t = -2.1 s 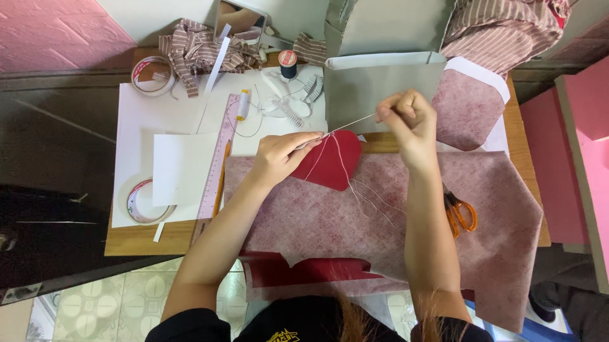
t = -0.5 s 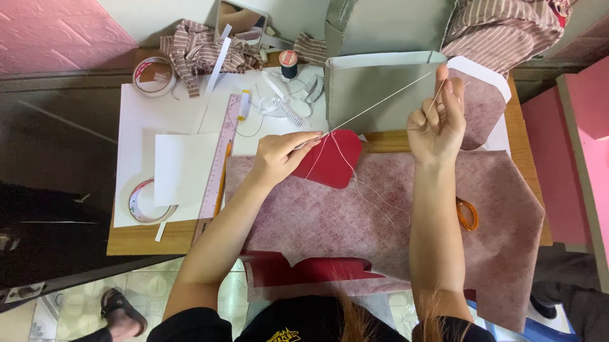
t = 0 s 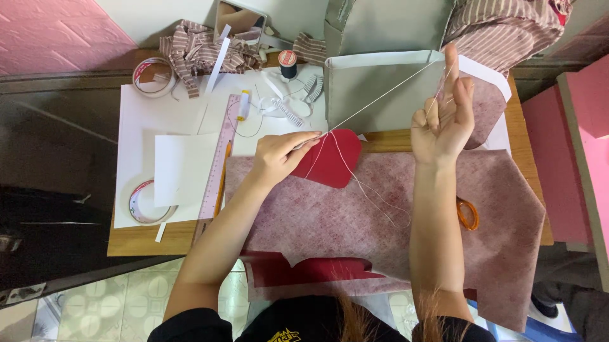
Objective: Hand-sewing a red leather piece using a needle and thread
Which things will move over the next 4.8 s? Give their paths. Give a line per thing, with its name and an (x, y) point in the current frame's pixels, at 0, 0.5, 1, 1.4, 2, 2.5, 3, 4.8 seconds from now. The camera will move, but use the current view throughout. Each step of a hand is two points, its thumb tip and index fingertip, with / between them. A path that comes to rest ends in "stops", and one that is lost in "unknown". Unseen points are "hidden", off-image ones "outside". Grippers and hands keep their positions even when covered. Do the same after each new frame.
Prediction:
red leather piece with white stitches: (331, 159) (324, 147) (289, 105) (268, 96) (216, 93) (183, 92) (124, 83) hidden
needle with white thread: (385, 94) (386, 91) (374, 66) (375, 53) (372, 48) (372, 52) (353, 51) (359, 62)
left hand: (313, 142)/(315, 133) (308, 134)/(308, 125) (287, 88)/(287, 86) (262, 58)/(266, 66) (184, 49)/(199, 64) (159, 45)/(161, 57) (88, 42)/(93, 42) unknown
right hand: (458, 84)/(456, 106) (465, 84)/(468, 101) (472, 84)/(470, 102) (485, 87)/(481, 90) (511, 95)/(512, 87) (548, 110)/(561, 86) (560, 117)/(574, 96) (566, 106)/(568, 113)

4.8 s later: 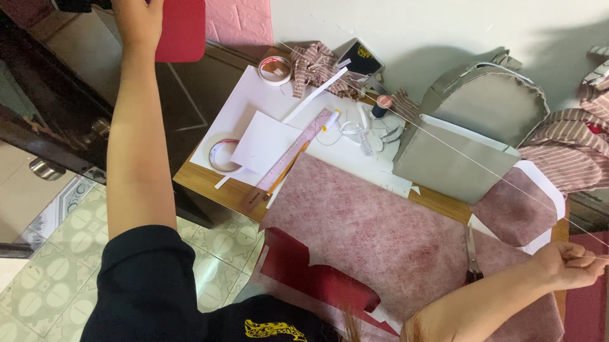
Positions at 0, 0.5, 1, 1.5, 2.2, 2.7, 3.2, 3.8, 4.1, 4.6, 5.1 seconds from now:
red leather piece with white stitches: hidden hidden (349, 68) (442, 181) (443, 199) (427, 180) (420, 174) (447, 173) (459, 175) (468, 195) (469, 186)
needle with white thread: (428, 134) (430, 131) (444, 140) (487, 168) (501, 175) (522, 206) (514, 209) (505, 212) (495, 215) (478, 220) (460, 225)
right hand: outside outside/(605, 271) outside (469, 181)/(521, 210) (527, 177)/(568, 233) (572, 189)/(598, 223) outside outside/(583, 172) (605, 200)/(560, 220) (506, 183)/(564, 222) (525, 172)/(566, 220)

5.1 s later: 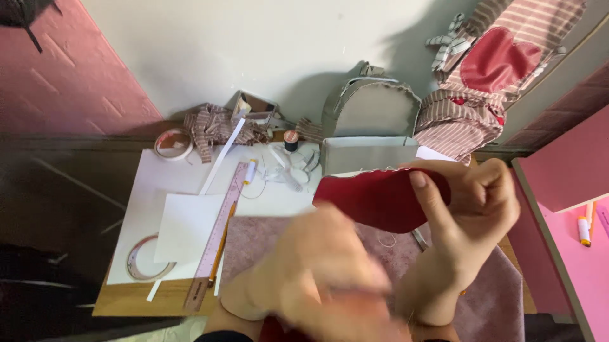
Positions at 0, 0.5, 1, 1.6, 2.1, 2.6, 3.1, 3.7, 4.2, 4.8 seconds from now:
red leather piece with white stitches: (379, 199) (381, 200) (382, 202) (392, 259) outside outside outside outside outside outside
needle with white thread: (386, 239) (379, 237) (389, 244) (376, 309) outside outside outside outside (342, 339) outside
left hand: (358, 290)/(357, 283) outside/(329, 331) (321, 214)/(293, 187) (395, 228)/(401, 226) outside outside outside outside outside outside
right hand: (415, 170)/(462, 200) (425, 174)/(480, 203) (416, 169)/(467, 199) (425, 236)/(492, 258) outside outside outside outside outside outside

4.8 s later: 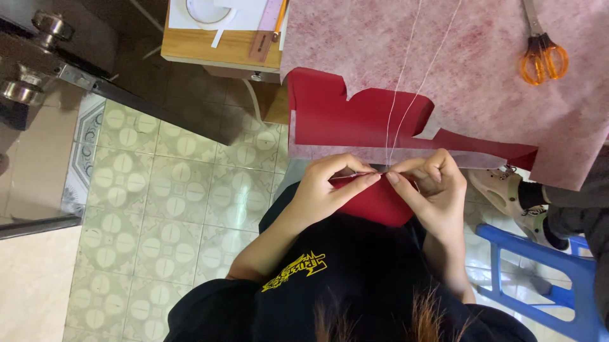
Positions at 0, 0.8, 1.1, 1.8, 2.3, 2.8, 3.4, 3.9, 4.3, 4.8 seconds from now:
red leather piece with white stitches: (375, 199) (370, 198) (369, 188) (387, 165) (399, 167) (400, 158) (404, 158) (394, 161) (389, 158) (391, 125)
needle with white thread: (407, 95) (400, 99) (405, 82) (408, 109) (420, 72) (422, 69) (418, 73) (409, 81) (407, 74) (420, 44)
left hand: (379, 179)/(372, 174) (374, 187)/(371, 168) (370, 170)/(376, 159) (386, 148)/(393, 142) (407, 145)/(414, 140) (402, 134)/(406, 132) (405, 143)/(408, 142) (399, 144)/(403, 139) (393, 137)/(400, 129) (387, 103)/(389, 99)
right hand: (390, 174)/(429, 181) (383, 174)/(422, 183) (384, 166)/(423, 172) (395, 152)/(434, 158) (416, 149)/(455, 164) (441, 144)/(470, 165) (411, 148)/(451, 160) (399, 147)/(438, 159) (399, 140)/(436, 154) (431, 110)/(461, 126)

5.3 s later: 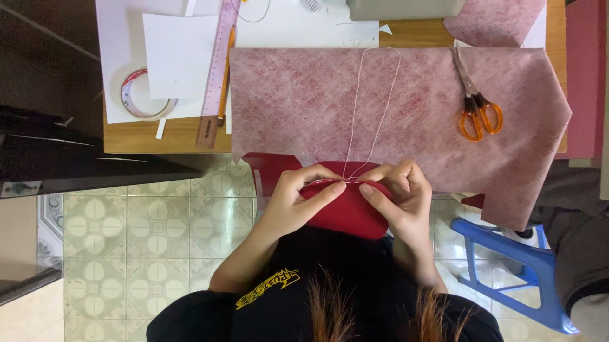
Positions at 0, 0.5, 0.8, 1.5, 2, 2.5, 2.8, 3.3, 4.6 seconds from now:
red leather piece with white stitches: (348, 209) (350, 191) (345, 185) (341, 186) (340, 183) (337, 162) (334, 91) (331, 98) (333, 106)
needle with white thread: (369, 119) (370, 113) (370, 111) (371, 108) (371, 108) (374, 97) (358, 152) (354, 152) (364, 152)
left hand: (345, 187)/(347, 182) (336, 175)/(339, 173) (331, 172)/(334, 169) (329, 169)/(330, 166) (327, 168)/(329, 165) (331, 135)/(326, 127) (334, 49)/(334, 52) (330, 54)/(333, 55) (338, 66)/(333, 49)
right hand: (358, 186)/(399, 193) (388, 170)/(422, 185) (434, 173)/(427, 174) (403, 162)/(381, 147) (415, 178)/(402, 185) (403, 134)/(384, 150) (391, 20)/(373, 31) (357, 51)/(383, 57) (355, 74)/(384, 54)

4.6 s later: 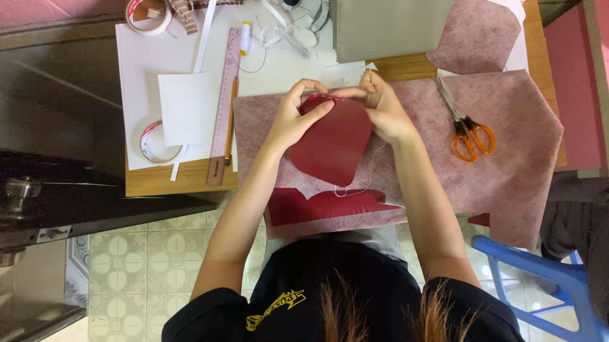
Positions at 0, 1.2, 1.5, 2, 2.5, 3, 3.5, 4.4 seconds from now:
red leather piece with white stitches: (331, 141) (330, 136) (329, 137) (327, 135) (329, 135) (329, 132) (327, 76) outside
needle with white thread: (364, 181) (368, 167) (369, 165) (368, 164) (369, 163) (367, 165) (363, 139) (378, 75)
left hand: (332, 105)/(327, 90) (328, 99)/(330, 95) (327, 99)/(330, 94) (326, 98)/(329, 93) (329, 103)/(328, 81) (330, 102)/(327, 87) (319, 43)/(316, 22) outside
right hand: (349, 111)/(373, 92) (348, 93)/(379, 87) (353, 89)/(384, 83) (358, 87)/(387, 82) (358, 87)/(387, 83) (357, 85)/(386, 82) outside/(404, 18) outside

